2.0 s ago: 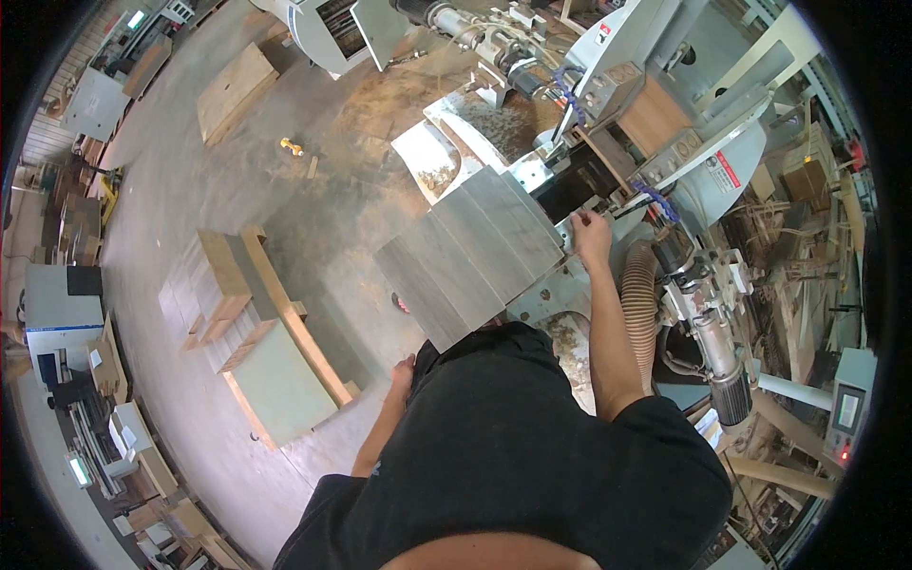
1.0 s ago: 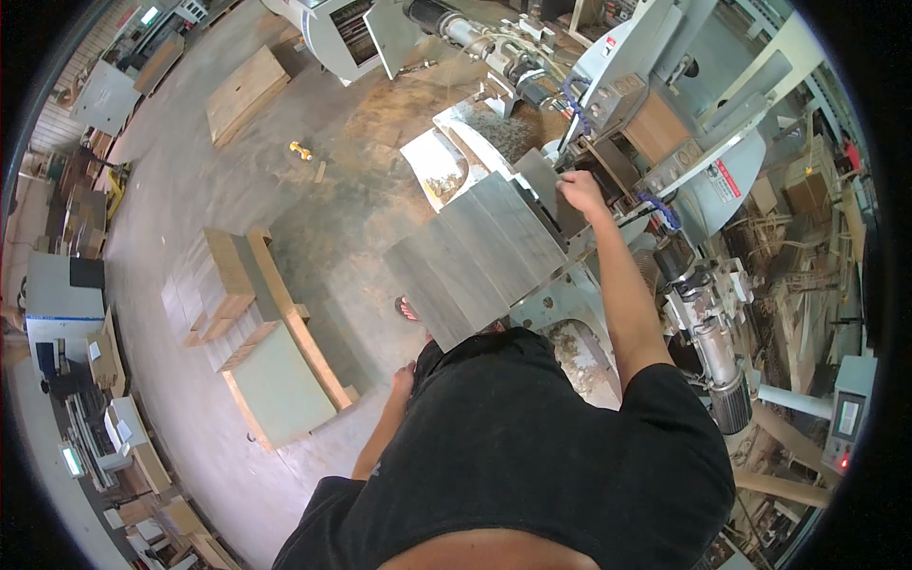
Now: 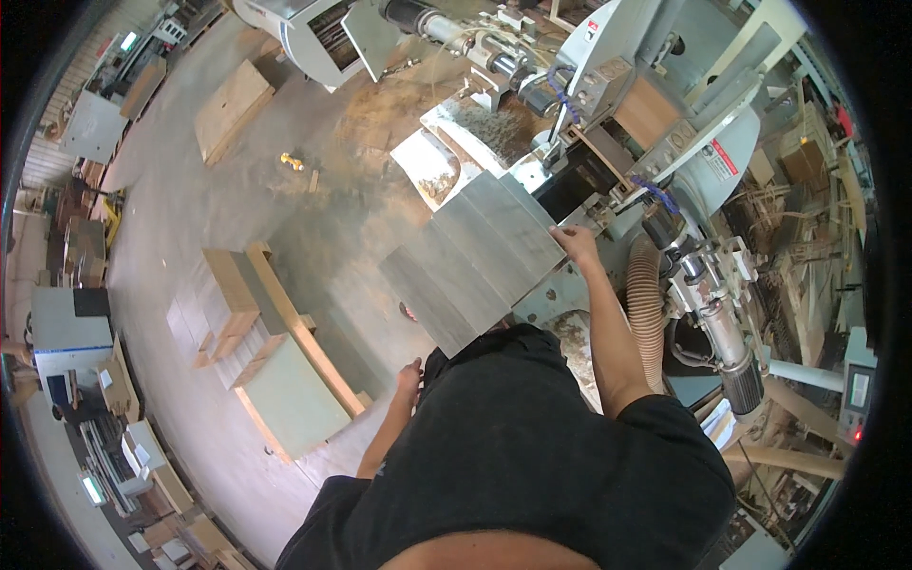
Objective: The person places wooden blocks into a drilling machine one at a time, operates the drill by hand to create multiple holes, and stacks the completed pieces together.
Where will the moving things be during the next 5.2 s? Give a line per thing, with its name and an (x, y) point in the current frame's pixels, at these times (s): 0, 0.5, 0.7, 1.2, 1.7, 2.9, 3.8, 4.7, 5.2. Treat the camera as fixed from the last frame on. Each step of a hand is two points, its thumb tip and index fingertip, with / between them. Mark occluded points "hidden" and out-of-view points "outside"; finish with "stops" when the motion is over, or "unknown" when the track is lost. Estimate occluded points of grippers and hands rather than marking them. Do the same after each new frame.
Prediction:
gray wooden board: hidden hidden hidden hidden (570, 174) (533, 202) stops
right hand: (553, 228)/(558, 235) (551, 228)/(558, 234) (550, 227)/(558, 234) (551, 227)/(558, 233) (561, 186)/(577, 174) (539, 206)/(540, 196) (553, 232)/(557, 227) (556, 230)/(557, 227) (568, 185)/(576, 184)

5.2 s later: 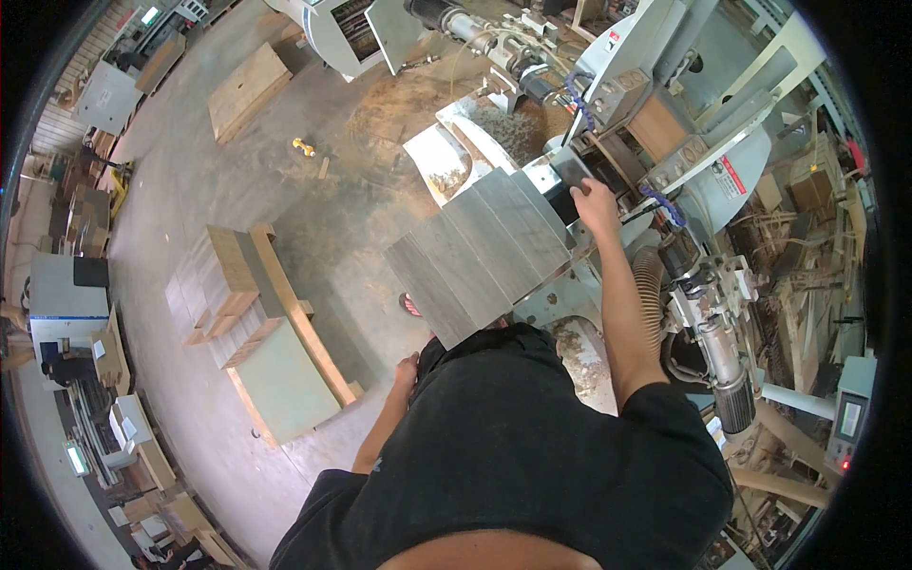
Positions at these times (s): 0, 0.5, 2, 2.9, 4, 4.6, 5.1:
gray wooden board: (580, 178) (569, 188) (542, 211) (545, 208) (545, 208) hidden hidden
gray wooden board: hidden hidden hidden hidden (572, 191) (545, 207) (545, 207)
right hand: (578, 190)/(586, 190) (581, 190)/(586, 185) (565, 231)/(562, 232) (567, 229)/(561, 233) (586, 192)/(591, 189) (552, 212)/(555, 205) (561, 228)/(556, 231)

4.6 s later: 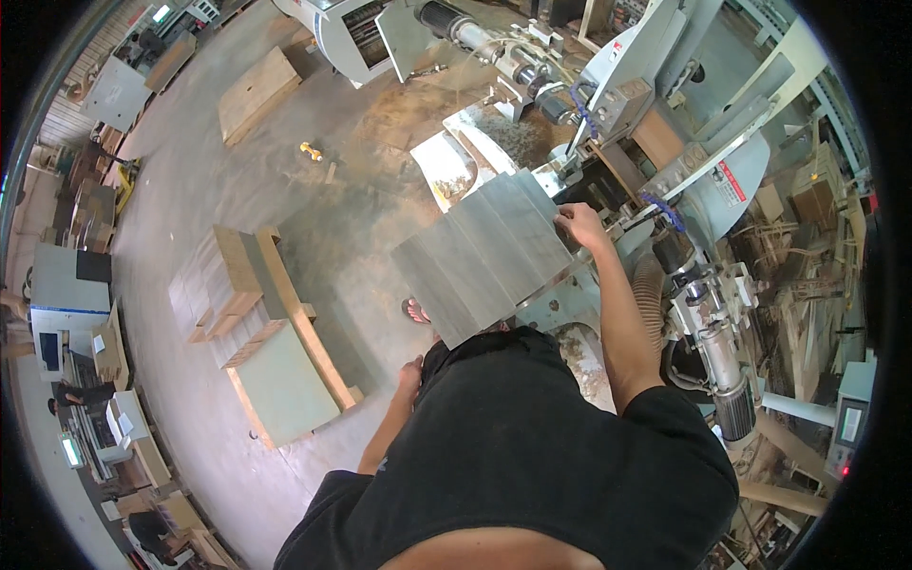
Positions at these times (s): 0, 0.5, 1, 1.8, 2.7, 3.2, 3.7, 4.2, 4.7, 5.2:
gray wooden board: hidden hidden hidden hidden (583, 193) (552, 203) (549, 210) stops
right hand: (555, 219)/(558, 212) (564, 234)/(559, 237) (567, 234)/(561, 237) (568, 232)/(562, 237) (593, 204)/(599, 197) (569, 212)/(566, 205) (562, 229)/(562, 222) (576, 238)/(570, 243) (578, 237)/(571, 243) (588, 230)/(577, 237)

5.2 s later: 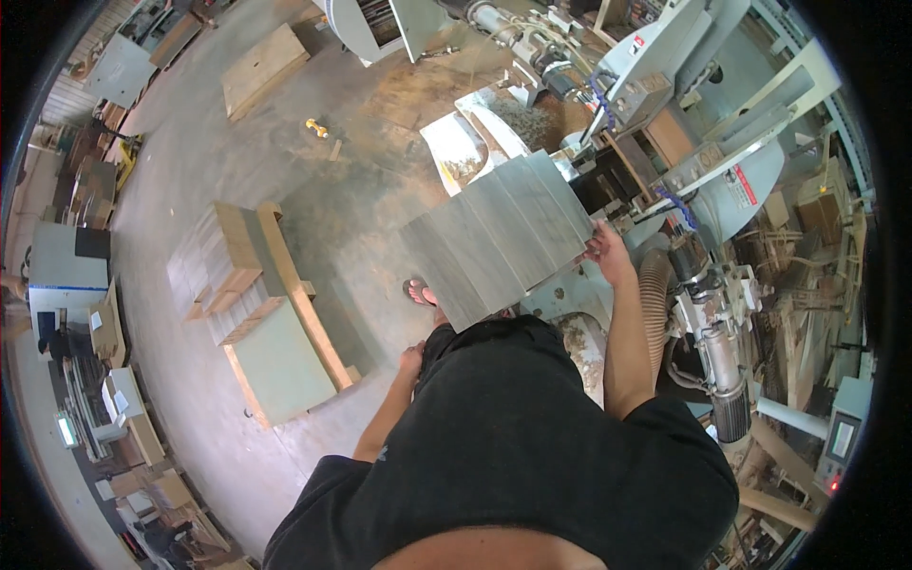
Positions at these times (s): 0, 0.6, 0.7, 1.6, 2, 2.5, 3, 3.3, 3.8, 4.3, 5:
gray wooden board: hidden (598, 180) (595, 180) (569, 200) (565, 200) (565, 200) (568, 201) (572, 201) (572, 201) (572, 201) hidden
gray wooden board: hidden hidden hidden hidden hidden hidden hidden hidden (593, 179) (593, 176) (572, 204)
left hand: (424, 342)/(424, 349) (418, 338)/(423, 346) (418, 339)/(423, 346) (430, 335)/(434, 331) (425, 337)/(427, 347) (428, 345)/(428, 351) (427, 351)/(427, 354) (423, 347)/(422, 349) (425, 336)/(421, 342) (425, 352)/(420, 354) (426, 339)/(423, 341)
right hand: (599, 220)/(587, 227) (606, 190)/(616, 185) (608, 185)/(616, 185) (579, 199)/(578, 191) (544, 170)/(546, 139) (538, 167)/(538, 159) (569, 195)/(567, 190) (570, 200)/(564, 201) (597, 173)/(608, 170) (604, 178)/(609, 178) (601, 263)/(600, 216)

